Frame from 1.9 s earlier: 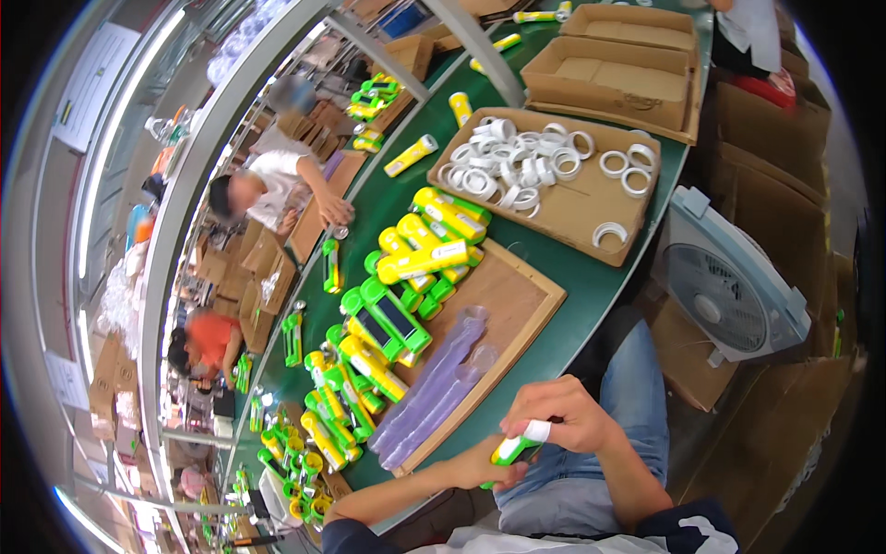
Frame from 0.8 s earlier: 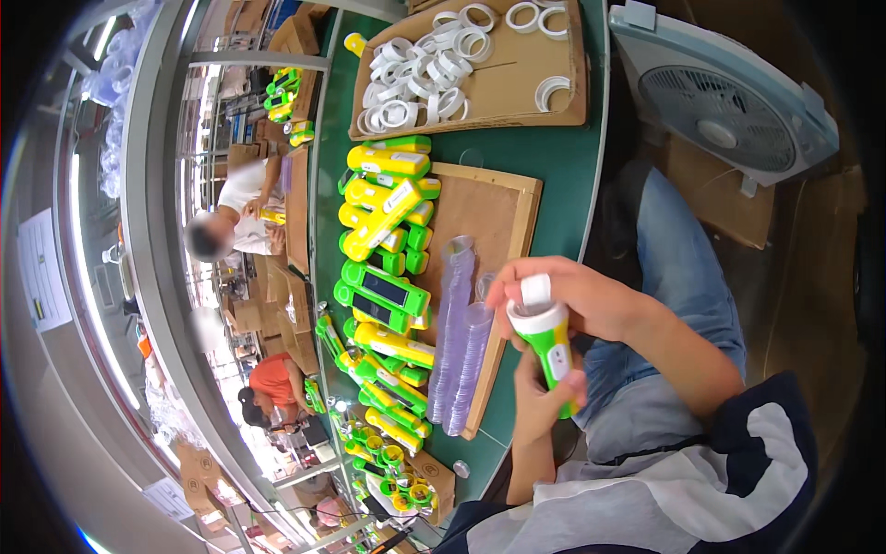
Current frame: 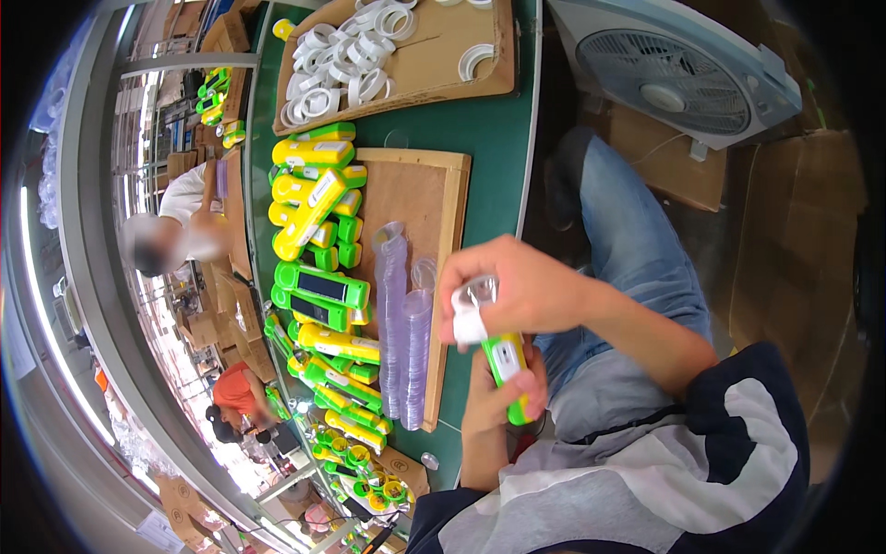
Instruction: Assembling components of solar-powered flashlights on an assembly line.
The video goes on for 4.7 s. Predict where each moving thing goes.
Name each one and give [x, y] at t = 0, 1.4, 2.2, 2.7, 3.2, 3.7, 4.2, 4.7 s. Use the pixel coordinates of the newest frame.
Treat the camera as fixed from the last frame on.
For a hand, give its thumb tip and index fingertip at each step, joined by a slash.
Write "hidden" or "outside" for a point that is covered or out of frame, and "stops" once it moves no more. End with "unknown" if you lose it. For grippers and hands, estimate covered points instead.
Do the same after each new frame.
green and yellow solar flashlight: [504, 355] [547, 342] [547, 314] [534, 291] [544, 272] [504, 333] [495, 308] [228, 150]
green and yellow solar flashlight: [277, 334] [277, 334] [277, 334] [277, 334] [277, 334] [277, 334] [277, 334] [259, 324]
left hand: [539, 371]/[533, 345] [551, 383]/[577, 357] [588, 317]/[562, 296] [523, 338]/[564, 312] [577, 291]/[569, 271] [509, 371]/[547, 338] [531, 334]/[491, 289] [230, 293]/[238, 284]
right hand: [451, 339]/[461, 320] [511, 273]/[498, 301] [505, 248]/[516, 280] [522, 253]/[475, 231] [505, 242]/[491, 215] [504, 341]/[448, 289] [463, 330]/[441, 256] [474, 241]/[468, 239]

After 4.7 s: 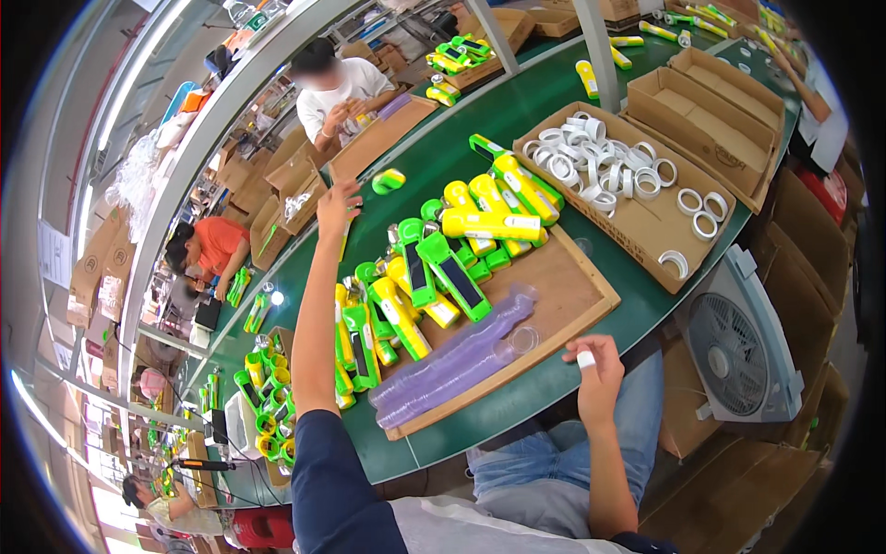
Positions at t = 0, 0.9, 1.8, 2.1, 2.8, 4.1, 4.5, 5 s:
green and yellow solar flashlight: [343, 223] [342, 192] [561, 400] [551, 406] [548, 416] [549, 424] [555, 423] [539, 411]
left hand: [348, 183]/[354, 183] [356, 211]/[355, 214] [567, 419]/[586, 399] [563, 416]/[584, 391] [551, 407]/[576, 385] [575, 400]/[590, 391] [582, 404]/[592, 391] [556, 356]/[582, 368]
right hand: [581, 348]/[578, 344] [577, 374]/[579, 369] [615, 360]/[609, 337] [588, 381]/[590, 370] [569, 422]/[561, 402] [596, 384]/[587, 355] [581, 395]/[582, 369] [642, 188]/[638, 163]

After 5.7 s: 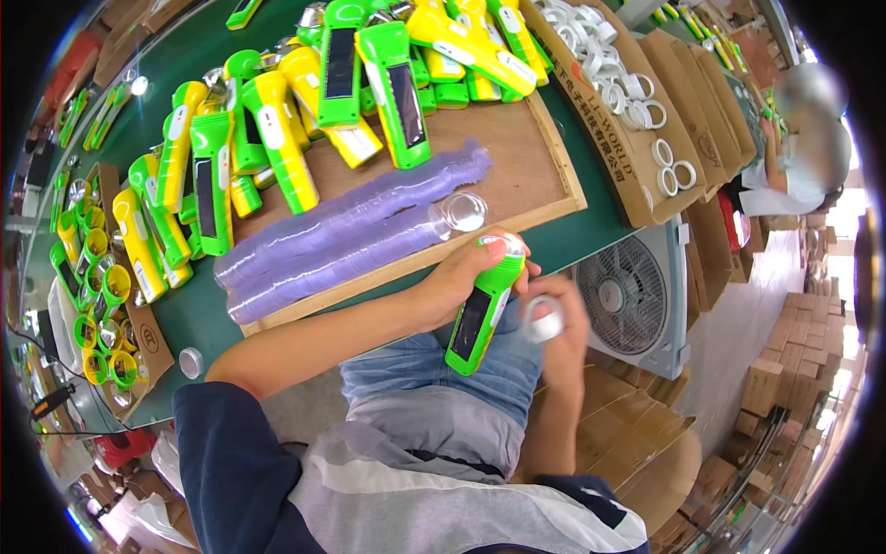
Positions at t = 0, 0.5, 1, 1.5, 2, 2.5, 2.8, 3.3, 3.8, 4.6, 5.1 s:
green and yellow solar flashlight: [482, 307] [483, 308] [482, 326] [478, 333] [533, 304] [523, 321] [508, 372] [490, 349] [532, 339] [535, 344] [516, 324]
white plastic ring: [541, 317] [513, 321] [568, 286] [516, 297] [590, 278] [567, 299] [574, 369] [575, 338] [575, 309] [589, 311] [556, 290]
left hand: [508, 240]/[531, 255] [508, 255]/[525, 256] [530, 323]/[537, 304] [526, 308]/[529, 292] [540, 340]/[545, 291] [527, 359]/[528, 315] [504, 406]/[525, 374] [499, 372]/[496, 342] [513, 372]/[511, 348] [512, 373]/[524, 356] [521, 348]/[512, 326]
right hand: [532, 304]/[534, 289] [484, 315]/[503, 283] [586, 304]/[595, 263] [493, 328]/[511, 275] [562, 283]/[597, 251] [549, 306]/[571, 268] [557, 389]/[521, 356] [528, 295]/[504, 297] [590, 293]/[553, 273] [597, 335]/[567, 286] [559, 277]/[535, 252]

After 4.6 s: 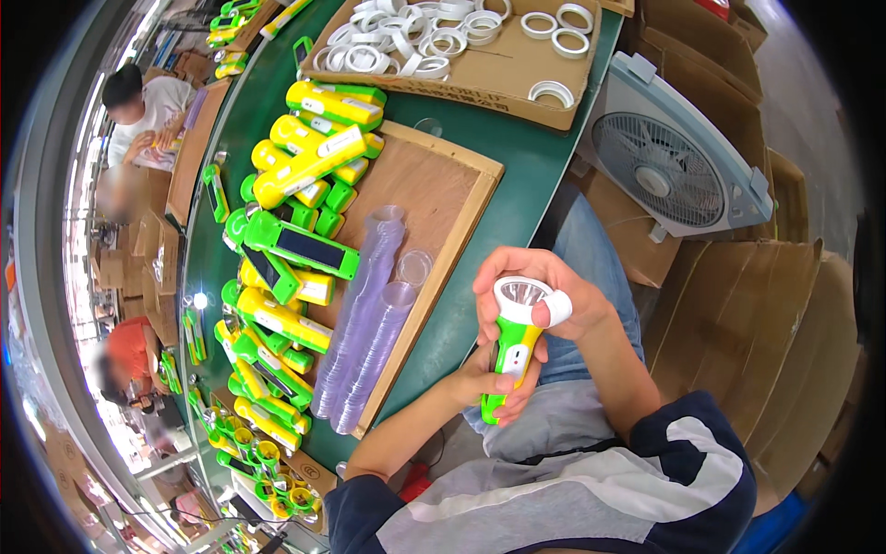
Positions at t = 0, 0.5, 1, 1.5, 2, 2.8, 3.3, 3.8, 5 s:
green and yellow solar flashlight: [512, 349] [520, 323] [511, 320] [518, 325] [499, 330] [499, 331] [517, 319] [535, 399] [512, 342]
white plastic ring: [523, 298] [521, 276] [513, 303] [509, 318] [482, 296] [490, 293] [523, 296] [531, 388] [514, 325]
left hand: [521, 378]/[546, 346] [550, 334]/[540, 314] [531, 336]/[504, 296] [536, 338]/[528, 303] [502, 352]/[540, 330] [472, 331]/[540, 318] [539, 343]/[541, 310] [543, 399]/[558, 358] [541, 382]/[545, 346]
right hand: [542, 317]/[487, 291] [506, 268]/[483, 257] [510, 319]/[480, 290] [510, 319]/[489, 295] [519, 288]/[501, 263] [500, 310]/[492, 266] [507, 305]/[493, 274] [524, 434]/[500, 413] [514, 329]/[488, 329]

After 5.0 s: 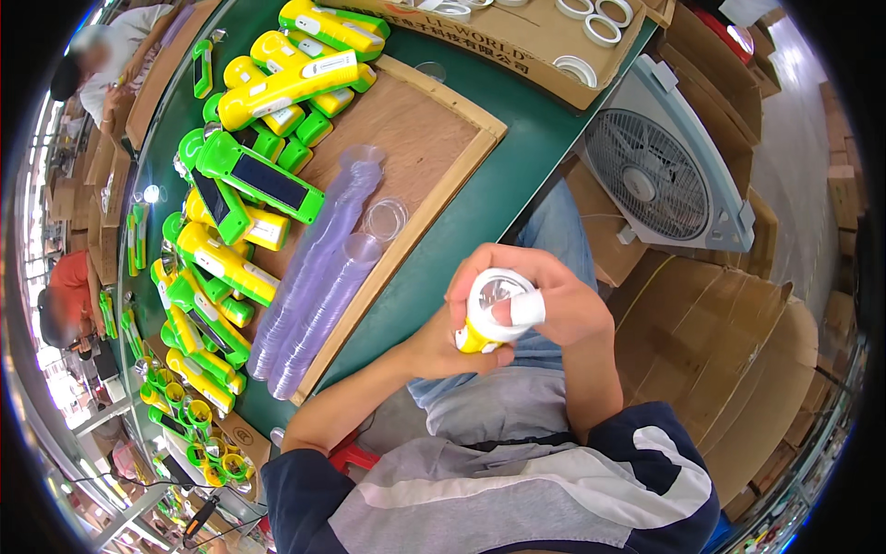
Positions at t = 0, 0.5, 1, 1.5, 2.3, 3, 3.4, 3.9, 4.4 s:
green and yellow solar flashlight: [486, 320] [483, 320] [496, 313] [508, 338] [530, 295] [529, 332] [528, 321] [499, 337] [277, 220]
white plastic ring: [501, 303] [499, 305] [502, 297] [510, 329] [521, 251] [531, 305] [526, 284] [392, 207] [262, 142]
left hand: [507, 366]/[514, 328] [508, 350]/[513, 310] [516, 344]/[518, 302] [519, 363]/[530, 315] [527, 316]/[516, 270] [530, 369]/[543, 355] [541, 350]/[537, 333] [527, 357]/[524, 350] [295, 236]/[272, 197]
right hand: [502, 308]/[468, 303] [504, 299]/[461, 286] [503, 287]/[460, 274] [509, 333]/[468, 311] [519, 243]/[500, 258] [546, 294]/[483, 288] [510, 286]/[496, 286] [514, 319]/[490, 315] [506, 265]/[471, 207]

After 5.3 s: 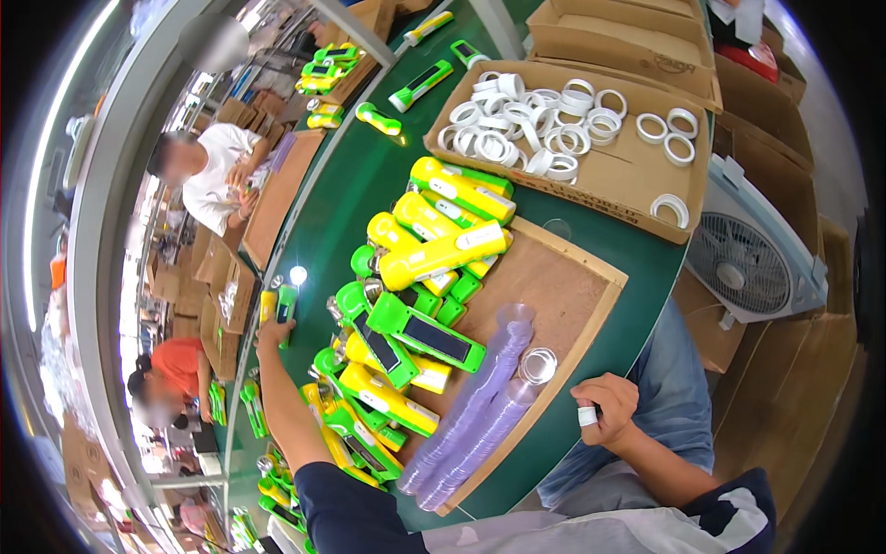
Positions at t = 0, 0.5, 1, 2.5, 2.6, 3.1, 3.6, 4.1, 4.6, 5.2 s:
green and yellow solar flashlight: [285, 310] [257, 356] [575, 412] [601, 435] [597, 439] [596, 442] [629, 428] [622, 415] [635, 413] [626, 413]
left hand: [293, 325]/[272, 316] [276, 362]/[263, 336] [596, 425]/[600, 394] [604, 442]/[624, 395] [601, 441]/[616, 393] [607, 439]/[617, 397] [645, 448]/[649, 417] [638, 436]/[633, 400] [648, 436]/[645, 398] [646, 433]/[636, 395]
right hand: [585, 393]/[582, 391] [580, 374]/[577, 374] [626, 343]/[604, 331] [632, 417]/[624, 409] [624, 428]/[617, 421] [629, 436]/[618, 428] [535, 313]/[512, 296] [590, 320]/[580, 307] [532, 311]/[521, 295] [546, 303]/[534, 290]

